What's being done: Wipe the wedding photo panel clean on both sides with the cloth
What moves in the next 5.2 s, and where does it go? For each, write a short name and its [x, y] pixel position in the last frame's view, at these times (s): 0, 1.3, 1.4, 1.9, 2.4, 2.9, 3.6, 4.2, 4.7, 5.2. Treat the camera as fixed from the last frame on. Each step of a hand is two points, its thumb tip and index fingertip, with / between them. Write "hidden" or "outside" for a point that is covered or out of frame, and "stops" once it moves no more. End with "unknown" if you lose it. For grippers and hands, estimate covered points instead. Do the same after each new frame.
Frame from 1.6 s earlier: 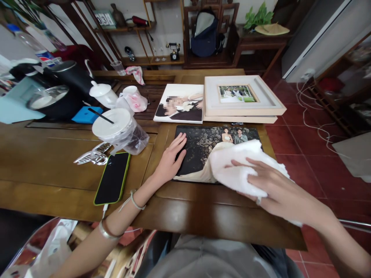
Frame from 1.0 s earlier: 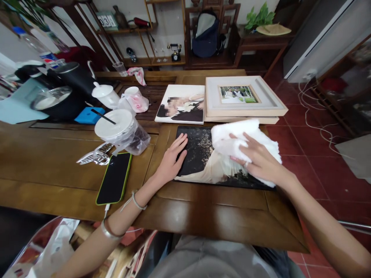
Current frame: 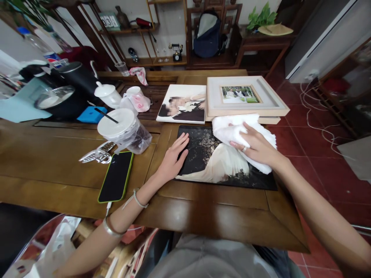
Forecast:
white cloth: [242, 139] [239, 137] [241, 138] [233, 187] [230, 140] [231, 149] [231, 164] [226, 138] [227, 185] [223, 146]
right hand: [231, 144]/[234, 144] [229, 142]/[233, 141] [229, 145]/[233, 143] [245, 219]/[234, 218] [220, 145]/[219, 141] [220, 158]/[224, 159] [220, 176]/[221, 174] [212, 143]/[216, 142] [222, 215]/[209, 207] [210, 153]/[211, 150]

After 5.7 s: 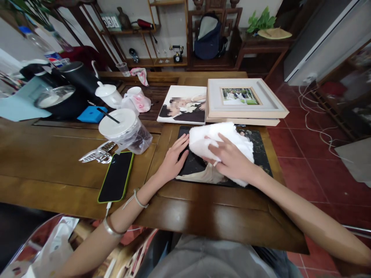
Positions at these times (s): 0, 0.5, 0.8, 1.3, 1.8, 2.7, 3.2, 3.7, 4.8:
white cloth: [221, 147] [226, 180] [230, 145] [216, 160] [234, 168] [245, 144] [259, 152] [282, 171] [259, 174]
left hand: [189, 151]/[194, 138] [189, 151]/[194, 138] [189, 150]/[193, 138] [185, 147]/[192, 137] [191, 154]/[196, 143] [198, 162]/[198, 144] [198, 161]/[198, 148] [196, 158]/[198, 145] [195, 157]/[197, 143]
right hand: [210, 157]/[204, 155] [228, 208]/[221, 207] [221, 150]/[220, 149] [210, 185]/[202, 181] [224, 173]/[225, 176] [239, 143]/[241, 144] [253, 159]/[256, 162] [288, 189]/[293, 197] [258, 193]/[258, 189]

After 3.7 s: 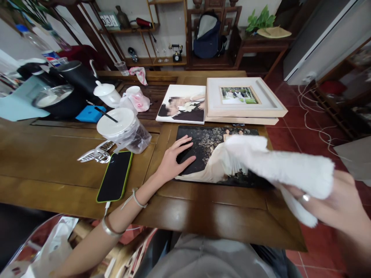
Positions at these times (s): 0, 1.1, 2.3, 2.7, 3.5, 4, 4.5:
white cloth: [281, 170] [258, 173] [246, 150] [245, 141] [242, 144] [244, 177] [247, 162]
right hand: [286, 188]/[291, 196] [256, 192]/[256, 188] [238, 158]/[242, 159] [230, 149]/[234, 150] [231, 146]/[237, 150] [251, 203]/[240, 203] [240, 169]/[246, 171]

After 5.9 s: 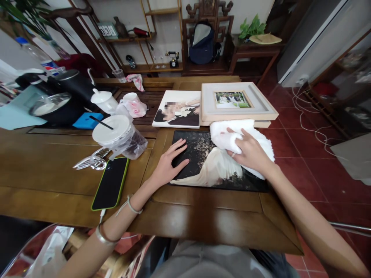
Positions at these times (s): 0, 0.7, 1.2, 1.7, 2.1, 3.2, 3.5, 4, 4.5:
white cloth: [242, 142] [226, 177] [222, 140] [227, 182] [224, 158] [222, 164] [215, 144] [218, 189] [209, 145]
left hand: [188, 160]/[190, 146] [188, 160]/[190, 146] [187, 159]/[190, 145] [188, 159]/[190, 146] [188, 159]/[190, 146] [186, 158]/[189, 146] [180, 153]/[185, 141] [180, 153]/[186, 142] [179, 152]/[183, 140]
right hand: [231, 152]/[230, 150] [239, 198]/[231, 203] [209, 146]/[208, 145] [226, 212]/[217, 210] [213, 167]/[221, 170] [215, 177]/[218, 178] [203, 151]/[202, 149] [223, 223]/[214, 225] [194, 149]/[200, 151]

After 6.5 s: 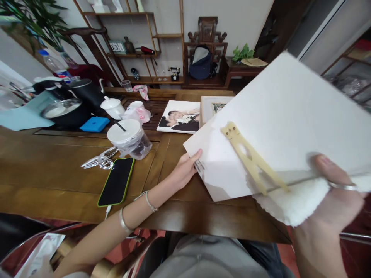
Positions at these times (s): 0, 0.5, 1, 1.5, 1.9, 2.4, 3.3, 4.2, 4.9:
white cloth: hidden [283, 202] [282, 163] [253, 165] [253, 165] [270, 149] [251, 165] [241, 145] hidden
dark wedding photo panel with white back: [267, 135] [220, 162] [211, 164] stops
left hand: [203, 150]/[205, 149] [185, 140]/[184, 141] [185, 139]/[183, 139] [192, 150]/[185, 145] [191, 154]/[179, 149] [189, 155]/[191, 143] [185, 152]/[190, 142] stops

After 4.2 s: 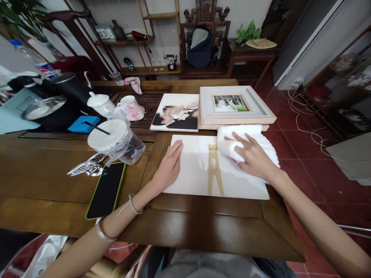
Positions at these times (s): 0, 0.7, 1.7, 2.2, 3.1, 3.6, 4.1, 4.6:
white cloth: [246, 145] hidden [249, 178] [233, 153] [221, 154] [219, 191] [218, 156] [211, 173]

